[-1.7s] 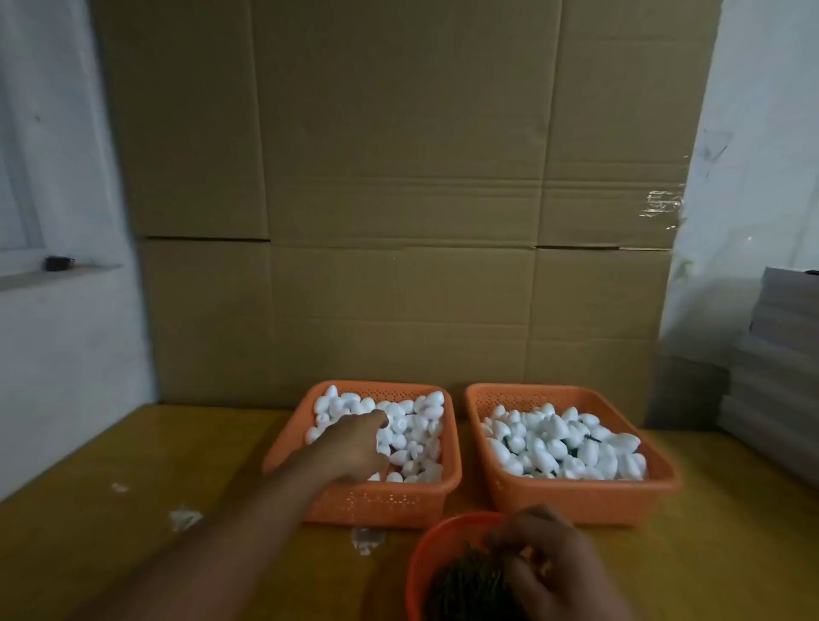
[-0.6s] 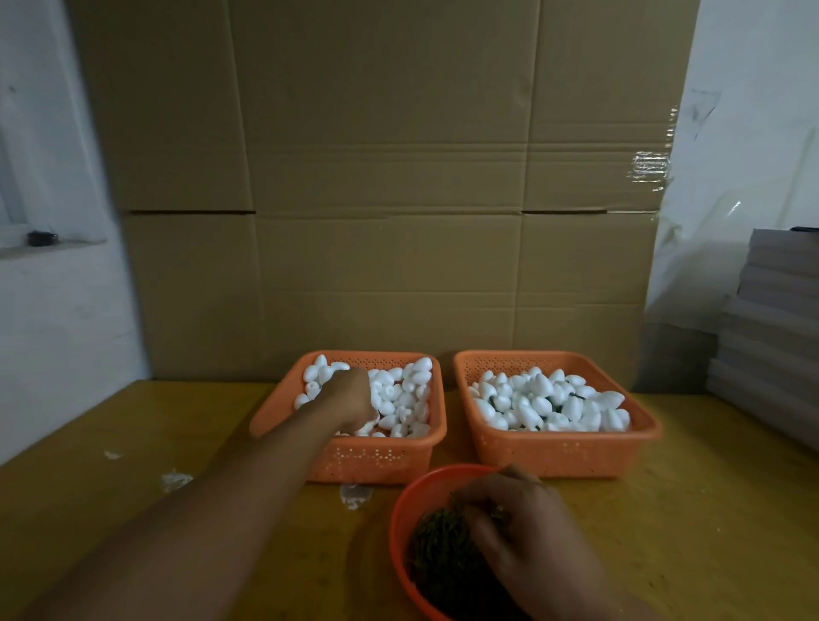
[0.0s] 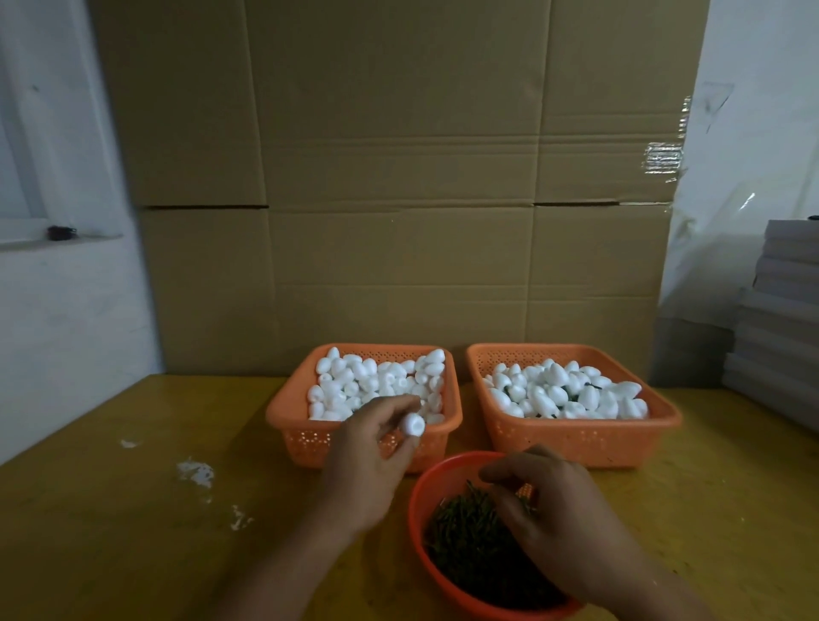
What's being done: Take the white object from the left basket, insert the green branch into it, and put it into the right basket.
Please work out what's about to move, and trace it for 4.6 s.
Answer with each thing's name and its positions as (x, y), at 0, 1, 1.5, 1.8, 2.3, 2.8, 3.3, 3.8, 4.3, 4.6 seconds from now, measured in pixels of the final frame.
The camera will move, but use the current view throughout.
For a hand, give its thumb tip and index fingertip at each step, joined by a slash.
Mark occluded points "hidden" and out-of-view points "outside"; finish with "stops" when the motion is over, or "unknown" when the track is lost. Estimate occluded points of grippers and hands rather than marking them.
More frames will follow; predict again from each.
white foam bud: (413, 424) (443, 470) (447, 474) (439, 455) (431, 451) (420, 456) (421, 460) (428, 465) (445, 460) (443, 449)
short green stem: hidden hidden hidden (468, 489) (469, 492) (453, 467) (442, 472) (442, 475) (449, 477) hidden
left hand: (424, 428)/(427, 398) (452, 469)/(454, 458) (443, 459)/(456, 452) (446, 458)/(457, 442) (423, 439)/(441, 458) (413, 427)/(435, 458) (416, 429)/(435, 466) (425, 435)/(435, 468) (451, 448)/(451, 453) (453, 456)/(457, 443)
right hand: (489, 489)/(471, 474) (458, 540)/(478, 541) (460, 506)/(482, 522) (463, 499)/(472, 499) (471, 496)/(492, 519) (462, 484)/(463, 477) (455, 490)/(450, 483) (448, 487)/(445, 482) (448, 480)/(450, 486) (451, 476)/(452, 476)

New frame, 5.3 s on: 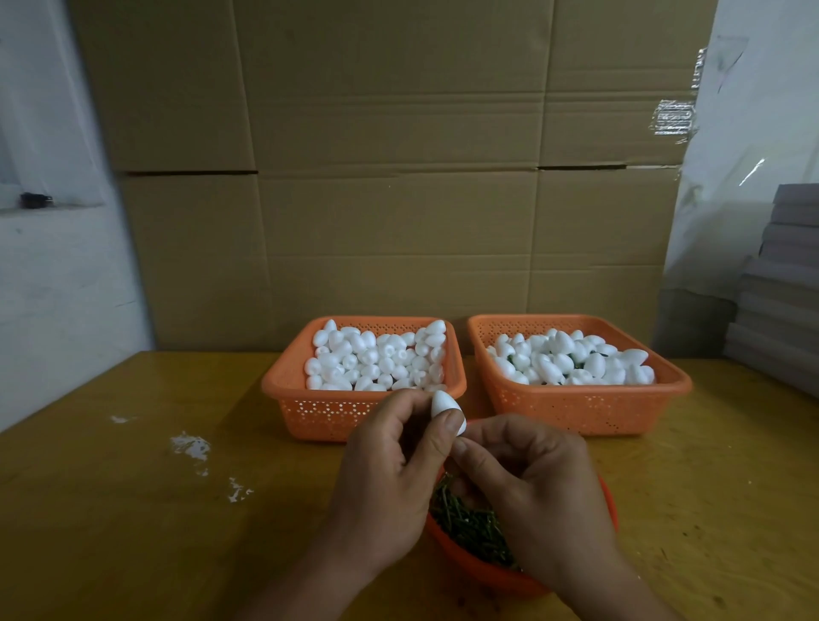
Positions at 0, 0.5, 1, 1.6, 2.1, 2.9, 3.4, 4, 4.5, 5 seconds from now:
white foam bud: (448, 411) (461, 395) (559, 338) (562, 344) (562, 341) hidden hidden hidden hidden hidden
white foam bud: hidden hidden hidden hidden hidden hidden hidden (441, 335) (457, 385) (466, 408)
left hand: (458, 411)/(463, 414) (453, 406)/(472, 387) (477, 438)/(477, 401) (482, 446)/(481, 409) (471, 437)/(478, 424) (416, 385)/(411, 374) (432, 382)/(436, 373) (446, 334)/(449, 334) (469, 394)/(477, 379) (471, 402)/(479, 389)
right hand: (452, 444)/(451, 447) (469, 428)/(462, 431) (566, 344)/(565, 348) (572, 356)/(580, 388) (585, 365)/(561, 366) (508, 440)/(496, 427) (496, 451)/(489, 443) (502, 448)/(491, 435) (500, 448)/(488, 432) (472, 510)/(502, 497)

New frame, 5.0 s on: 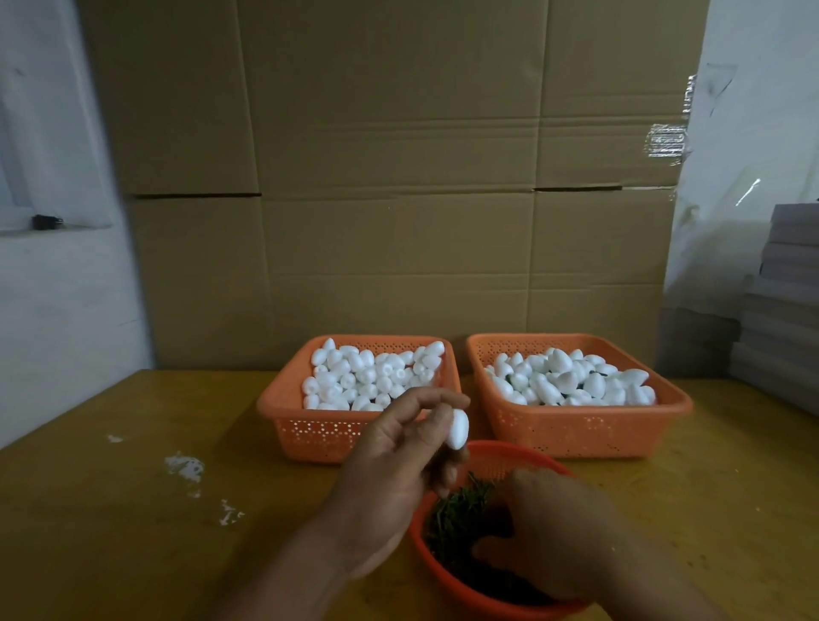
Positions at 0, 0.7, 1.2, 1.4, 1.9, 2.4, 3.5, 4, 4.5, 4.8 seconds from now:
white foam bud: (457, 429) (451, 434) (443, 434) (444, 438) (450, 447) (458, 449) (461, 417) (461, 423) (460, 421) (512, 365)
short green stem: hidden hidden (482, 430) (471, 443) (469, 452) (471, 454) hidden hidden hidden hidden
left hand: (461, 422)/(471, 409) (447, 415)/(469, 412) (441, 407)/(453, 435) (442, 405)/(453, 443) (452, 412)/(461, 452) (464, 421)/(469, 449) (472, 430)/(481, 423) (469, 433)/(484, 441) (478, 429)/(494, 439) (464, 428)/(470, 418)
right hand: (466, 536)/(497, 522) (471, 495)/(484, 501) (502, 459)/(488, 428) (487, 463)/(476, 455) (482, 471)/(467, 457) (470, 475)/(465, 467) (467, 457)/(461, 463) (461, 456)/(455, 469) (460, 456)/(453, 469) (519, 385)/(514, 399)

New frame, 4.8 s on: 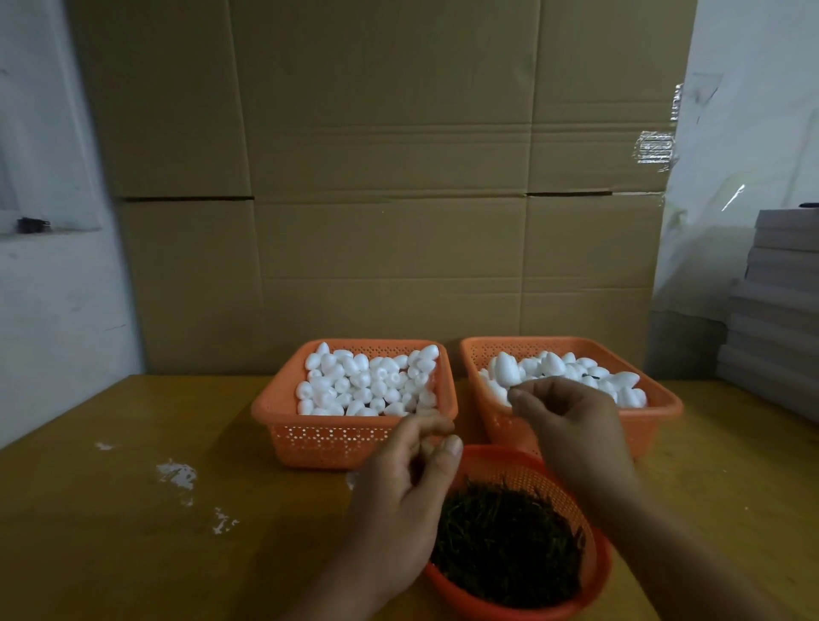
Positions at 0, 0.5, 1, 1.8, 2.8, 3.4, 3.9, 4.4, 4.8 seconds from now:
white foam bud: hidden hidden hidden hidden hidden (441, 391) (457, 452) (453, 440) (452, 443)
left hand: (461, 435)/(467, 424) (471, 452)/(475, 472) (473, 454)/(472, 479) (395, 374)/(400, 383) (400, 409)/(412, 397) (447, 395)/(451, 385) (451, 439)/(475, 436) (470, 450)/(469, 429) (450, 437)/(471, 423)
right hand: (514, 390)/(510, 404) (548, 363)/(563, 382) (561, 363)/(565, 390) (491, 531)/(466, 487) (325, 510)/(318, 473) (477, 529)/(463, 507) (479, 517)/(491, 528) (491, 536)/(486, 529) (480, 510)/(482, 509)

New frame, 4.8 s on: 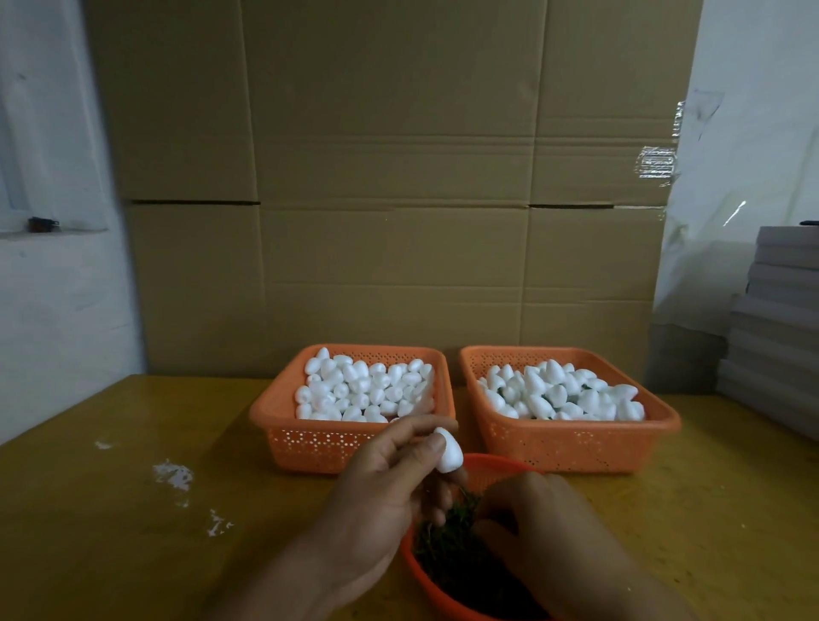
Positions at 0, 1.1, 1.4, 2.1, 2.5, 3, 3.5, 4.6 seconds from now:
white foam bud: (447, 451) (439, 451) (440, 454) (445, 443) (445, 439) (442, 440) (458, 419) hidden
left hand: (445, 445)/(466, 431) (436, 426)/(450, 456) (439, 426)/(455, 455) (443, 446)/(462, 451) (449, 438)/(466, 446) (452, 441)/(467, 456) (413, 417)/(459, 415) (441, 453)/(450, 469)
right hand: (474, 519)/(476, 518) (477, 465)/(475, 442) (460, 472)/(462, 447) (455, 476)/(449, 480) (449, 472)/(441, 479) (454, 476)/(441, 477) (464, 449)/(456, 458) (558, 390)/(556, 417)

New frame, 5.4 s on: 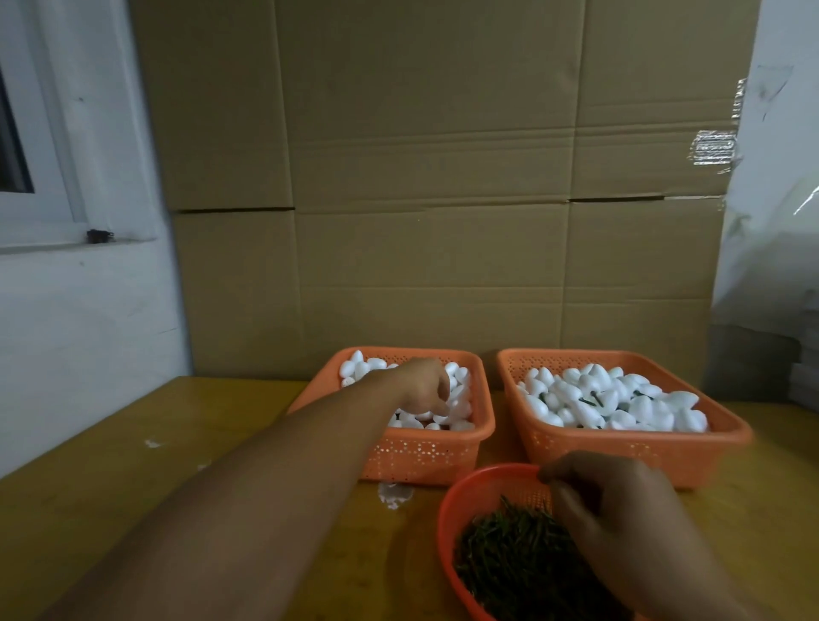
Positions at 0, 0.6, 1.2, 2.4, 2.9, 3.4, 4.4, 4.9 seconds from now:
white foam bud: hidden hidden (457, 397) (480, 448) (474, 448) (471, 444) (488, 468) (490, 450)
short green stem: hidden hidden hidden hidden hidden (514, 450) (503, 474) (499, 477)
left hand: (447, 409)/(442, 407) (442, 424)/(451, 415) (454, 406)/(463, 388) (486, 454)/(494, 443) (465, 436)/(489, 435) (470, 428)/(489, 440) (494, 451)/(495, 469) (500, 451)/(507, 447)
right hand: (549, 494)/(530, 493) (540, 500)/(519, 493) (533, 511)/(516, 507) (544, 568)/(530, 571) (521, 491)/(503, 489) (521, 475)/(523, 454) (505, 497)/(495, 476) (501, 482)/(503, 494)

